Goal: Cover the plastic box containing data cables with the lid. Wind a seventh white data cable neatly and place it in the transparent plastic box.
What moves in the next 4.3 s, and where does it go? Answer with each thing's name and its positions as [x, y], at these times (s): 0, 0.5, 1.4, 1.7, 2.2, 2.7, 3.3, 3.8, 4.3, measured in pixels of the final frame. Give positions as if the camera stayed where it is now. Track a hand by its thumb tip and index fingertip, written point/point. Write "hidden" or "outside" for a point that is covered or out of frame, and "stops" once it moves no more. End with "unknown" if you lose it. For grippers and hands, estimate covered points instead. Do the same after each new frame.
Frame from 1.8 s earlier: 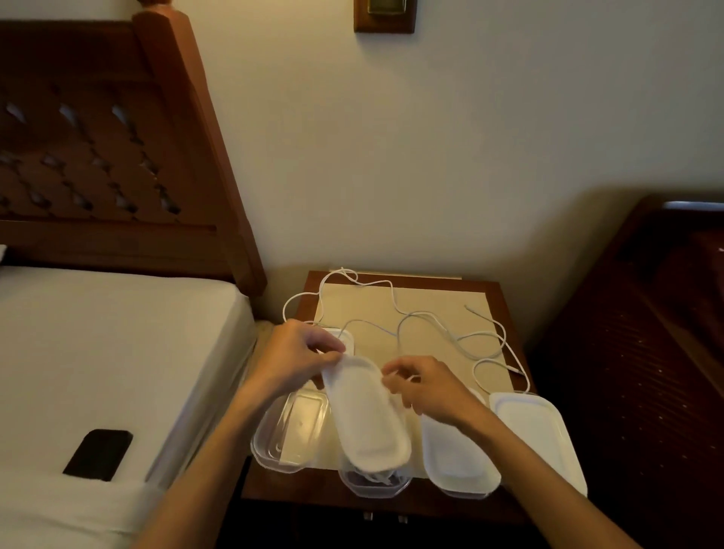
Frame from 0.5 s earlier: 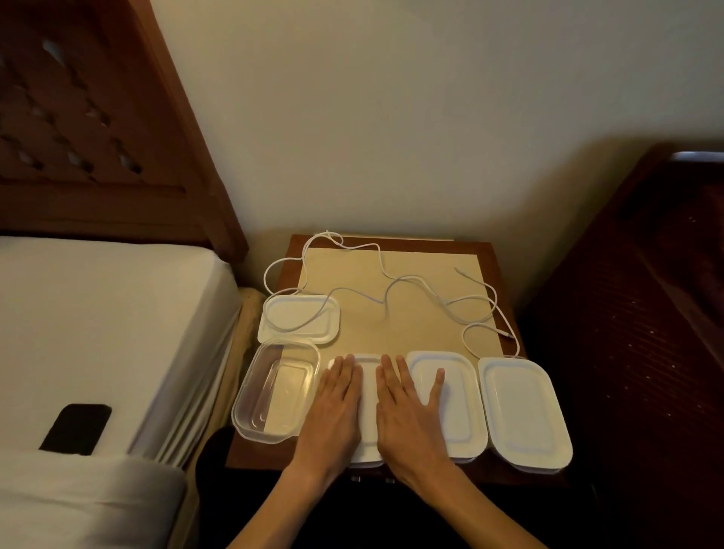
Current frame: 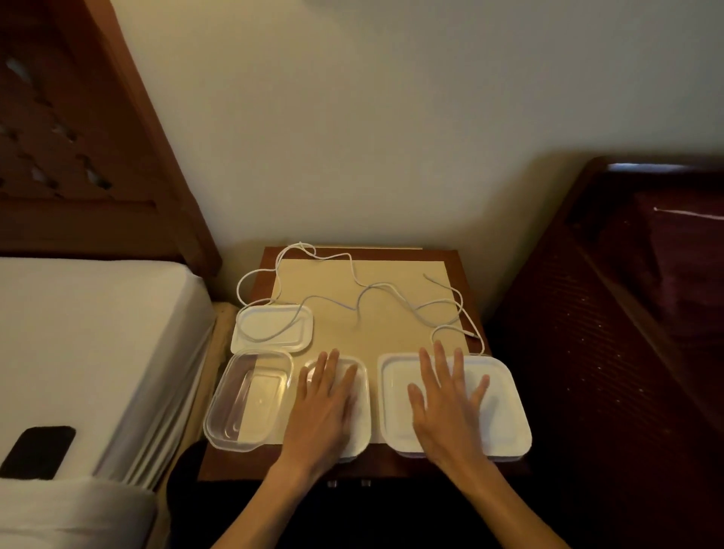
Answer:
white plastic lid: [339, 408] [356, 384] [358, 357] [358, 357] [358, 357] hidden hidden hidden hidden
clear plastic box with cables: [343, 457] [350, 421] [345, 437] hidden hidden hidden hidden hidden hidden
plastic box with white lid: [416, 404] [418, 390] [425, 361] [425, 361] [425, 361] hidden hidden hidden hidden
plastic box with white lid: [494, 406] [496, 392] [491, 365] [491, 365] [491, 365] hidden hidden hidden hidden
grey-white data cable: [360, 299] [360, 299] [365, 287] [376, 288] [416, 126] outside outside outside outside
left hand: [346, 394]/[353, 365] [390, 384]/[382, 344] [358, 304]/[358, 292] [345, 302]/[351, 297] [403, 135]/[420, 130] outside outside outside outside
right hand: [412, 381]/[419, 345] [426, 383]/[437, 352] [409, 309]/[416, 307] [418, 267]/[420, 273] [430, 107]/[423, 136] outside outside outside outside

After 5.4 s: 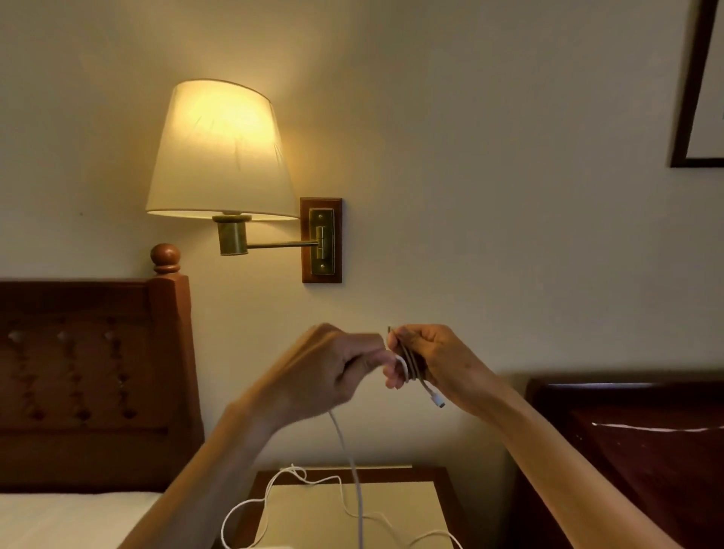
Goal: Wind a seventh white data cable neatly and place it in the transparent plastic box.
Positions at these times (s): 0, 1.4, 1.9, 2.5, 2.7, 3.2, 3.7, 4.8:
grey-white data cable: [407, 362] [379, 381] [408, 349] [381, 385] [372, 379] [367, 365] [376, 366] [348, 374]
left hand: [396, 355]/[392, 374] [359, 346]/[352, 358] [365, 446]/[352, 473] [344, 359]/[357, 351] [343, 353]/[355, 341] [368, 359]/[379, 359] [354, 369]/[342, 398] [330, 344]/[349, 366]
right hand: [403, 327]/[385, 355] [390, 350]/[381, 381] [415, 317]/[403, 340] [384, 350]/[389, 380] [382, 345]/[386, 368] [380, 332]/[375, 359] [387, 335]/[384, 352] [378, 354]/[370, 358]

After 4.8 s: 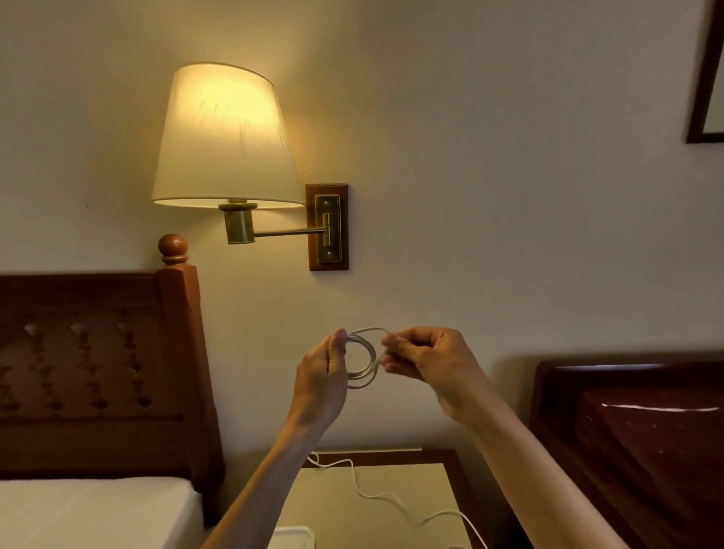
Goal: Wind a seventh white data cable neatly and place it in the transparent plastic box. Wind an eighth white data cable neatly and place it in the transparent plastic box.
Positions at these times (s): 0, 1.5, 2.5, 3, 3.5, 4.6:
grey-white data cable: [361, 358] [357, 381] outside outside outside hidden
white data cable: [364, 495] [364, 495] [364, 495] [364, 495] [369, 496] [403, 329]
left hand: [341, 329]/[360, 350] [338, 360]/[360, 389] outside outside [364, 509]/[369, 506] [368, 324]/[368, 328]
right hand: [390, 338]/[381, 342] [379, 378]/[372, 371] outside outside [435, 511]/[433, 497] [460, 332]/[467, 352]

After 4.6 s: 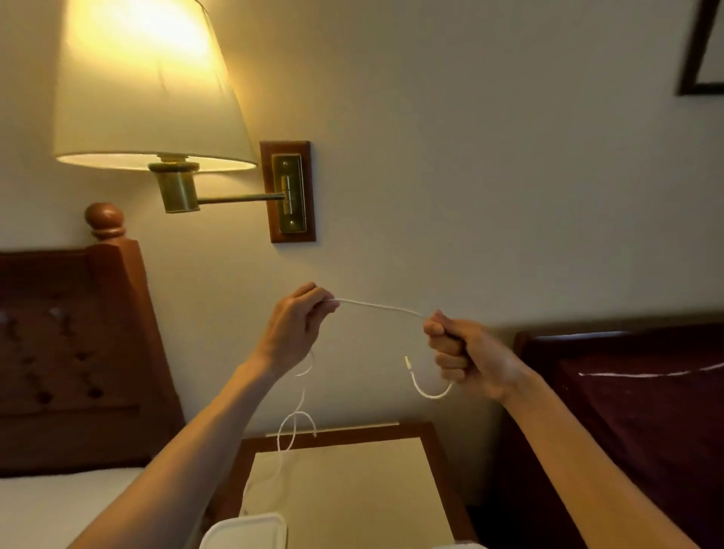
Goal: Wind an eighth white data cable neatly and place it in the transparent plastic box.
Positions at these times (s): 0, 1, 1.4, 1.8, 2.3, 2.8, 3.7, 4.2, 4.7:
white data cable: [373, 306] [415, 301] [438, 259] [445, 280] [418, 275] [433, 278] [432, 255] [394, 285] [414, 258]
left hand: [332, 302]/[333, 307] [407, 249]/[389, 277] [371, 261]/[367, 293] [444, 323]/[418, 350] [377, 246]/[377, 275] [448, 308]/[410, 336] [423, 321]/[390, 354] [378, 228]/[360, 253] [385, 352]/[373, 374]
right hand: [435, 309]/[442, 332] [419, 284]/[399, 307] [470, 212]/[475, 236] [437, 231]/[418, 259] [437, 229]/[438, 254] [428, 224]/[415, 256] [440, 203]/[425, 228] [406, 230]/[393, 267] [418, 210]/[402, 244]

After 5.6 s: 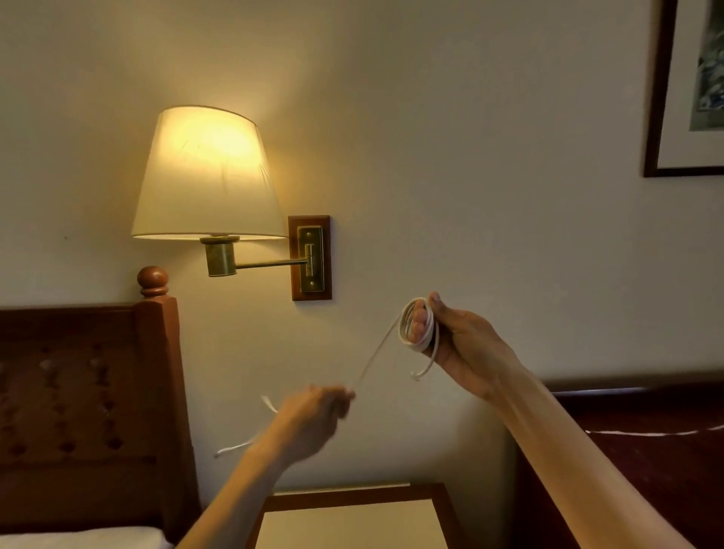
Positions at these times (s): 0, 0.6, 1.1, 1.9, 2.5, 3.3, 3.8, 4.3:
white data cable: [416, 326] [386, 381] [420, 336] [386, 375] [384, 373] [390, 364] [386, 366] [368, 377]
left hand: [348, 395]/[357, 414] [373, 343]/[361, 355] [314, 398]/[327, 404] [354, 345]/[357, 356] [360, 360]/[368, 351] [387, 371]/[387, 394] [390, 421]/[389, 448] [352, 349]/[370, 375]
right hand: [427, 294]/[411, 313] [390, 343]/[371, 375] [431, 306]/[415, 322] [396, 347]/[386, 377] [390, 340]/[369, 364] [402, 329]/[387, 354] [393, 334]/[382, 360] [368, 338]/[358, 368]

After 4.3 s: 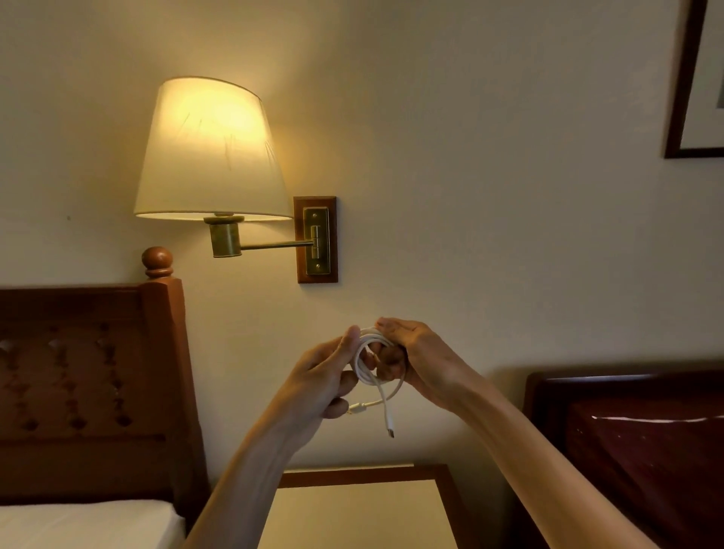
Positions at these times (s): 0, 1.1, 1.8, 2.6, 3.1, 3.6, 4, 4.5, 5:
white data cable: [377, 358] [356, 355] [359, 359] [359, 359] [352, 379] [343, 448] [323, 456] outside outside
left hand: [361, 329]/[379, 356] [334, 328]/[349, 360] [340, 335]/[362, 363] [331, 335]/[347, 364] [333, 363]/[363, 380] [341, 435]/[343, 448] [314, 457]/[326, 465] outside outside
right hand: [377, 319]/[367, 349] [384, 375]/[377, 374] [366, 369]/[371, 358] [366, 390]/[380, 357] [376, 373]/[363, 365] [354, 418]/[342, 414] [330, 468]/[336, 437] outside outside

